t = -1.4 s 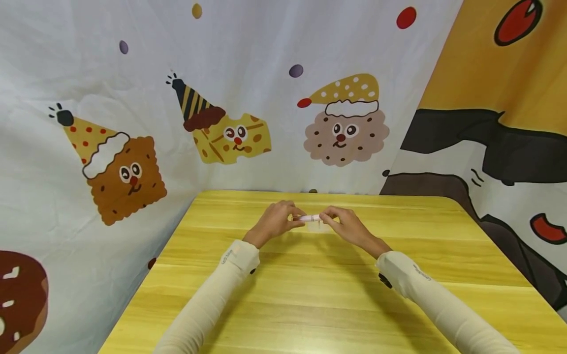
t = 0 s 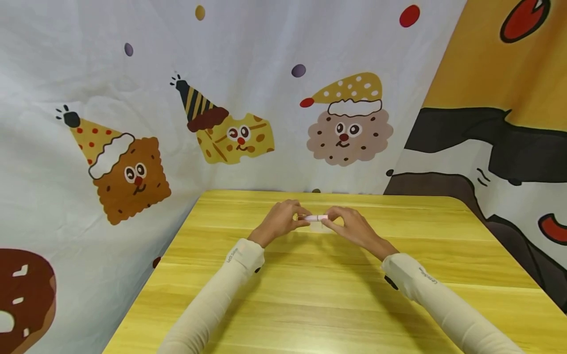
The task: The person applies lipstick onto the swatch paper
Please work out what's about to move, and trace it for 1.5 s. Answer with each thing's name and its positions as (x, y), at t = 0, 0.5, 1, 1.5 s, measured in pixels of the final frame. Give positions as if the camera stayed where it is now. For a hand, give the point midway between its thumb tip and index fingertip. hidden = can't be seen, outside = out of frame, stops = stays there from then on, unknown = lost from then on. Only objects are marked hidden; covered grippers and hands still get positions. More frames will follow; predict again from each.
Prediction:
pale pink lipstick tube: (315, 218) (313, 218) (304, 210) (274, 207)
left hand: (312, 221) (311, 222) (302, 217) (277, 214)
right hand: (325, 221) (323, 221) (323, 219) (337, 226)

